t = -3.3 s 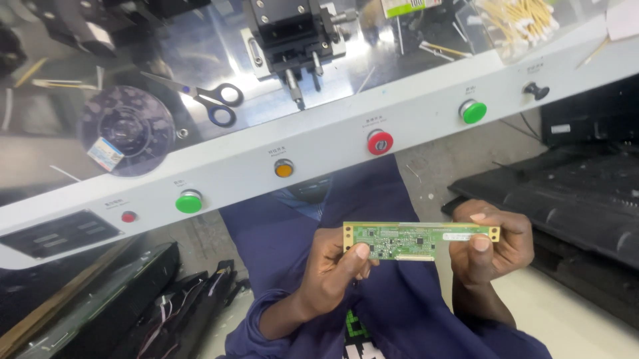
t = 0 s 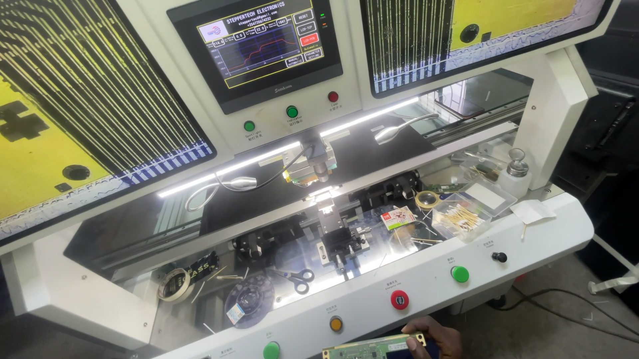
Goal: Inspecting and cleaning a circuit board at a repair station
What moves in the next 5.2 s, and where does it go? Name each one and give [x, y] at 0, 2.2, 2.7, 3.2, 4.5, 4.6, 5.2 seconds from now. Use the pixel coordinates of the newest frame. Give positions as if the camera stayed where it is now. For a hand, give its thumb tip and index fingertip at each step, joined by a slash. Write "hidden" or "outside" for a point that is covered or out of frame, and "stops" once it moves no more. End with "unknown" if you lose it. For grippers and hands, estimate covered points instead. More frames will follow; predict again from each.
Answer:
green circuit board: [375, 350] hidden hidden outside outside outside outside

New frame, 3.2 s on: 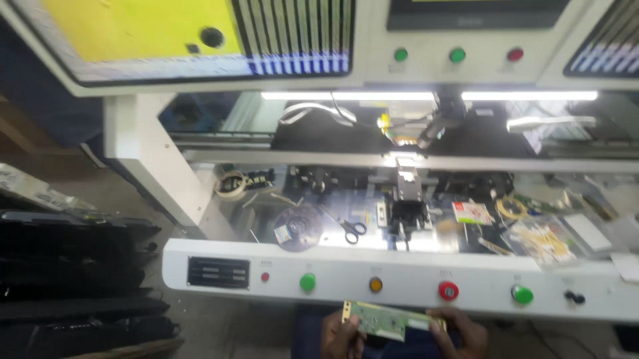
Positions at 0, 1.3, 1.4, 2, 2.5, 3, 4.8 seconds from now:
green circuit board: [391, 322] [366, 343] [365, 342] [359, 341] [363, 344] [361, 351] hidden
left hand: [356, 316]/[365, 337] [344, 336]/[344, 356] [343, 335]/[343, 354] [343, 319]/[344, 332] [342, 339]/[343, 357] [340, 347]/outside unknown
right hand: [434, 325]/[432, 313] [414, 143]/[428, 154] [421, 150]/[425, 160] [420, 150]/[424, 157] [426, 155]/[412, 152] [415, 155]/[400, 152] [412, 153]/[403, 155]

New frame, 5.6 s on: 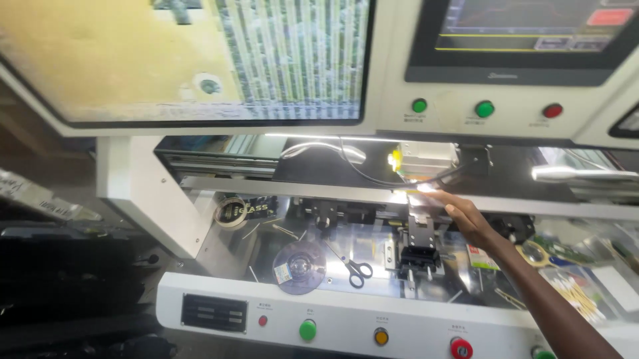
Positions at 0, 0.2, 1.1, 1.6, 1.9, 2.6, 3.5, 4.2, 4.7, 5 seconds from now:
cotton swab: hidden hidden hidden hidden hidden hidden hidden hidden [590, 296] [629, 280]
right hand: [447, 204]/[424, 195] [478, 232]/[455, 214] outside outside outside outside outside [596, 304]/[590, 301] [587, 295]/[584, 295] [635, 276]/[632, 277]

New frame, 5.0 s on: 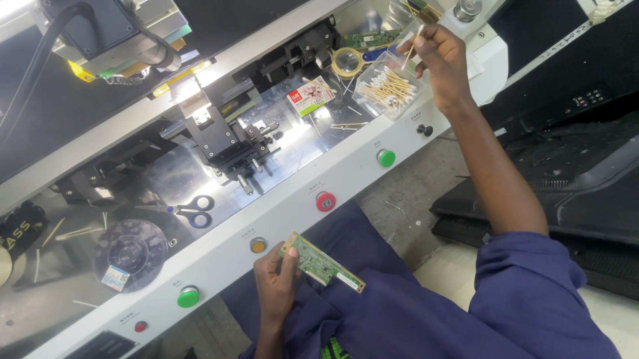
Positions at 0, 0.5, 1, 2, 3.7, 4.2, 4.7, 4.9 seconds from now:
green circuit board: [323, 262] [326, 261] [328, 256] [339, 175] stops
cotton swab: [411, 49] [490, 24] [483, 16] [457, 54] hidden hidden hidden [400, 136]
left hand: [292, 248]/[296, 273] [297, 243]/[299, 270] [299, 239]/[300, 264] [315, 158]/[310, 181] [327, 152]/[305, 174] [320, 155]/[317, 175] [324, 152]/[318, 171] [326, 154]/[311, 175]
right hand: [414, 41]/[413, 43] [491, 24]/[484, 23] [483, 18]/[475, 8] [457, 65]/[451, 48] [458, 90]/[456, 78] unknown

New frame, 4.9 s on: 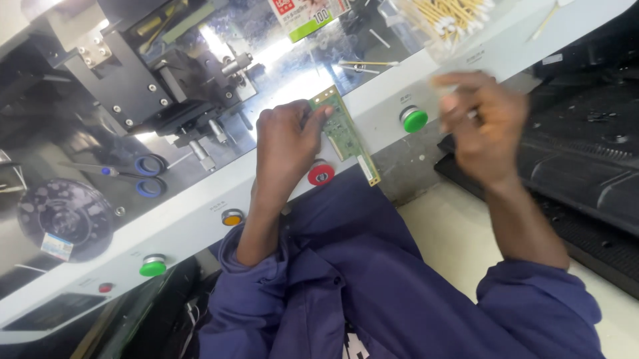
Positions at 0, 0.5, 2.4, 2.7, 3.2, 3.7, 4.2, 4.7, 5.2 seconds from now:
cotton swab: [449, 96] [375, 140] hidden outside outside [388, 152] [387, 157] [379, 147] [375, 141]
left hand: [327, 104]/[302, 137] [326, 104]/[314, 138] [333, 106]/[307, 147] [336, 103]/[306, 145] [329, 104]/[308, 141] [329, 102]/[318, 134] stops
right hand: [450, 89]/[441, 75] [373, 136]/[362, 130] unknown

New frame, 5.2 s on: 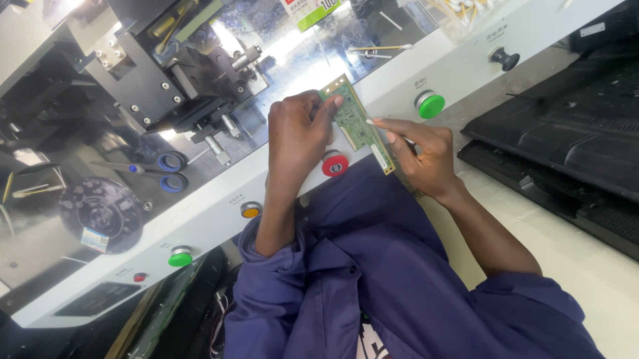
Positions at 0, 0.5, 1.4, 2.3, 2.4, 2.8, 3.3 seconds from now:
cotton swab: [387, 132] [385, 126] outside [394, 143] [395, 145] [393, 144] [392, 140]
right hand: [389, 127]/[372, 118] [385, 124]/[369, 115] outside [396, 138]/[377, 125] [395, 138]/[377, 127] [392, 137]/[375, 128] [389, 136]/[375, 126]

